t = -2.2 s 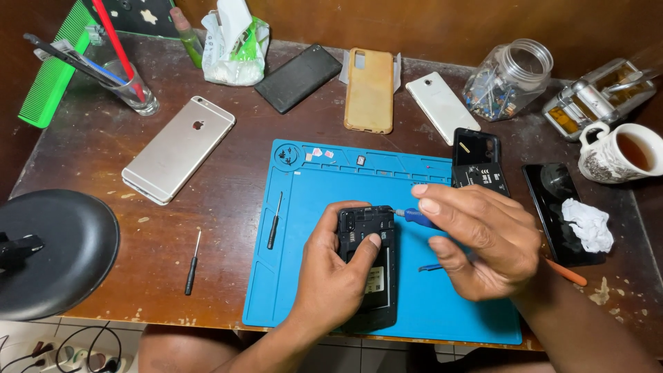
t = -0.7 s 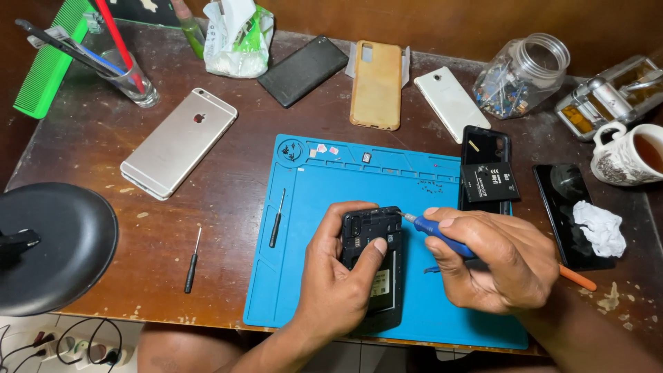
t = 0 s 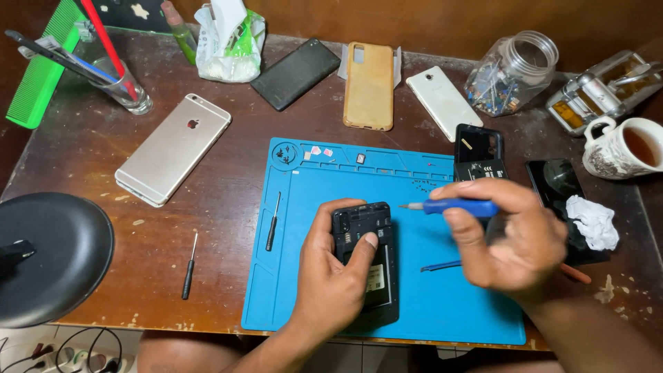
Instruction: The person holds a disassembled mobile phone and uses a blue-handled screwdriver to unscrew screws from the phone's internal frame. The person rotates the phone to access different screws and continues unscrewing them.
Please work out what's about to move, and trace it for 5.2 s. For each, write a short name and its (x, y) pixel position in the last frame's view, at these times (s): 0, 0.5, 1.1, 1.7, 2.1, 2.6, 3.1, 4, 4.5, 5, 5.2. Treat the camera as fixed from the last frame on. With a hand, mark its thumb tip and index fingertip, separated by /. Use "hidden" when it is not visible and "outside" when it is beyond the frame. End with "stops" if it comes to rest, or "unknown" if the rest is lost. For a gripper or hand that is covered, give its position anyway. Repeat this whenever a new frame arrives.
blue-handled screwdriver: (451, 207) (473, 172) (464, 170) (462, 171) (460, 170) (464, 171) (447, 209) (440, 219) (441, 220) (440, 228) (438, 228)
left hand: (371, 233)/(365, 210) (376, 236)/(350, 195) (378, 240)/(353, 201) (380, 242)/(355, 203) (381, 243)/(356, 204) (382, 245)/(355, 192) (387, 239)/(384, 220) (388, 237)/(389, 232) (385, 236)/(387, 233) (380, 240)/(380, 239) (382, 242)/(383, 238)
right hand: (447, 213)/(465, 189) (468, 172)/(468, 160) (458, 174)/(458, 160) (457, 174)/(456, 159) (455, 173)/(457, 156) (462, 168)/(464, 155) (457, 210)/(467, 187) (450, 224)/(458, 198) (452, 225)/(460, 200) (453, 237)/(460, 208) (452, 238)/(455, 210)

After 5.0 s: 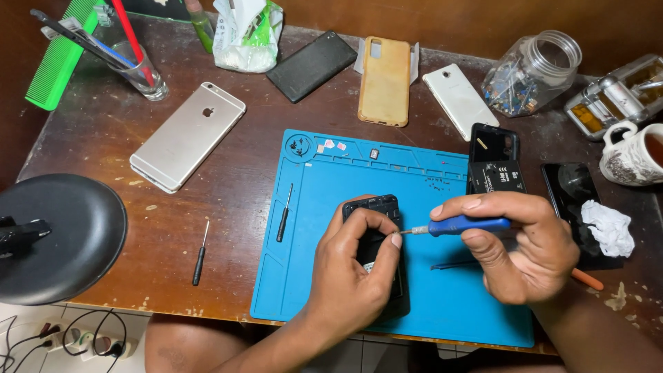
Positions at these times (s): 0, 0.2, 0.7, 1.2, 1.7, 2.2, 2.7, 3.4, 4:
disassembled black phone: (377, 257) (377, 257) (378, 257) (378, 257) (391, 262) (396, 264) stops
blue-handled screwdriver: (456, 226) (454, 226) (455, 226) (454, 229) (464, 215) (461, 220) (459, 219) (459, 217) (462, 196)
right hand: (469, 235)/(477, 206) (468, 236)/(473, 208) (468, 235)/(472, 207) (460, 241)/(468, 210) (470, 230)/(489, 200) (467, 237)/(488, 207) (463, 237)/(483, 205) (466, 234)/(485, 202) (478, 196)/(485, 169)

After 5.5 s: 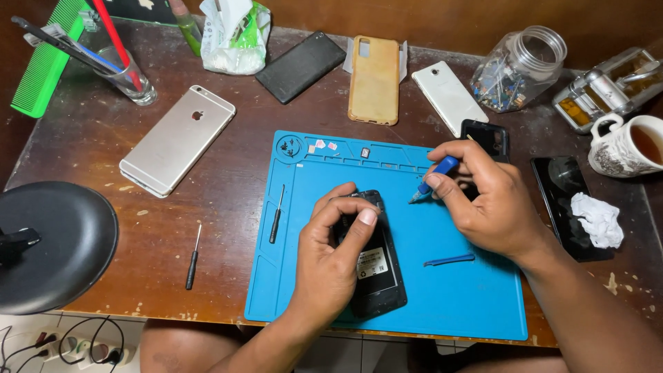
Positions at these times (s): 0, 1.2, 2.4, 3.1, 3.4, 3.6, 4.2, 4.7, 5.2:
disassembled black phone: (371, 255) (374, 256) (375, 257) (381, 261) (382, 263) stops
blue-handled screwdriver: (434, 179) (449, 206) (435, 221) (438, 188) (437, 186) (438, 184) (436, 181) (429, 206) (430, 207)
left hand: (370, 213)/(376, 215) (377, 219)/(385, 224) (370, 212)/(379, 216) (349, 208)/(360, 213) (351, 210)/(362, 215) (352, 210)/(363, 215) (352, 211)/(364, 217) (361, 211)/(367, 217) (360, 211)/(367, 219)
right hand: (431, 179)/(431, 159) (461, 207)/(469, 183) (449, 235)/(457, 207) (445, 192)/(459, 163) (442, 185)/(459, 159) (442, 184)/(457, 158) (437, 182)/(454, 154) (419, 221)/(452, 195) (438, 219)/(452, 192)

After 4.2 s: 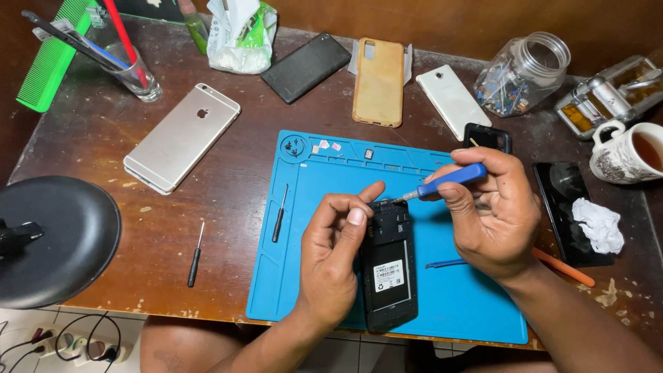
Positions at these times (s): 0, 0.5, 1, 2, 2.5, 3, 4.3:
blue-handled screwdriver: (441, 183) (435, 208) (436, 209) (421, 212) (418, 206) (417, 205) (424, 206)
right hand: (443, 185)/(460, 157) (425, 223)/(459, 197) (444, 221)/(458, 195) (423, 227)/(431, 204) (423, 220)/(429, 196) (429, 210)/(425, 194) (442, 225)/(431, 186)

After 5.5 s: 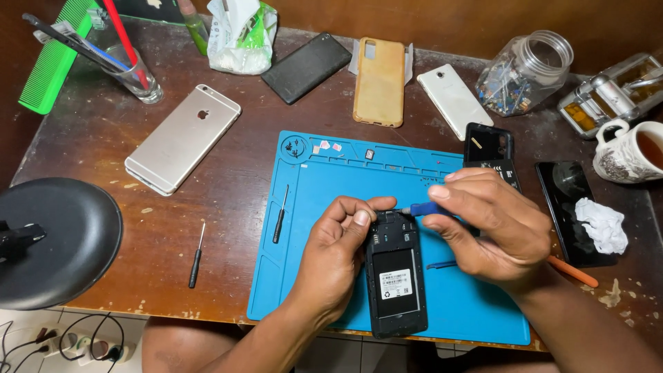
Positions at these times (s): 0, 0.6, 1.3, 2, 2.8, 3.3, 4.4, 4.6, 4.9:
disassembled black phone: (395, 274) (395, 275) (395, 275) (389, 265) (399, 267) (393, 266) (398, 259) stops
blue-handled screwdriver: (428, 209) (417, 216) (419, 218) (437, 198) (461, 208) (447, 214) (446, 194) (457, 196) (452, 211)
left hand: (368, 212)/(372, 220) (369, 213)/(373, 222) (369, 214)/(374, 222) (359, 206)/(365, 209) (400, 232)/(401, 224) (394, 232)/(394, 220) (389, 218)/(387, 211) (388, 217)/(386, 215) (391, 222)/(390, 221)
right hand: (427, 219)/(438, 193) (427, 219)/(426, 204) (421, 229)/(430, 210) (442, 207)/(462, 180) (468, 216)/(477, 190) (456, 223)/(467, 194) (464, 193)/(476, 170) (478, 198)/(492, 177) (465, 220)/(483, 200)

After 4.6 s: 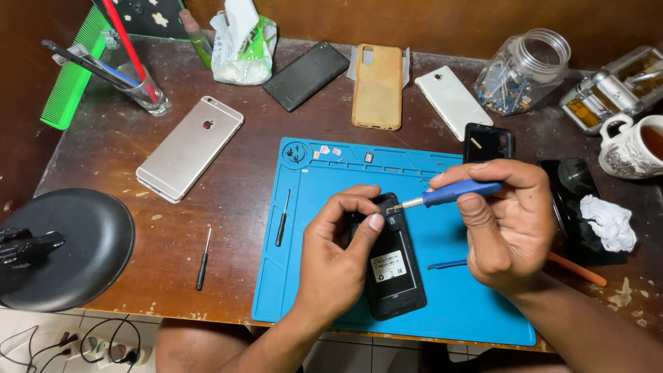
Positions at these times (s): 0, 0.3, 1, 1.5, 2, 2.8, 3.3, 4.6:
blue-handled screwdriver: (444, 195) (439, 210) (436, 209) (435, 211) (433, 212) (444, 203) (437, 211) (431, 198)
left hand: (379, 217)/(377, 215) (382, 222)/(381, 220) (377, 221)/(378, 221) (376, 221)/(378, 221) (376, 222)/(375, 223) (380, 225)/(372, 199) (376, 227)/(360, 184) (380, 228)/(366, 185)
right hand: (464, 196)/(478, 175) (452, 218)/(469, 198) (452, 216)/(466, 192) (449, 221)/(464, 197) (445, 222)/(458, 198) (462, 210)/(480, 182) (446, 221)/(457, 201) (445, 204)/(459, 175)

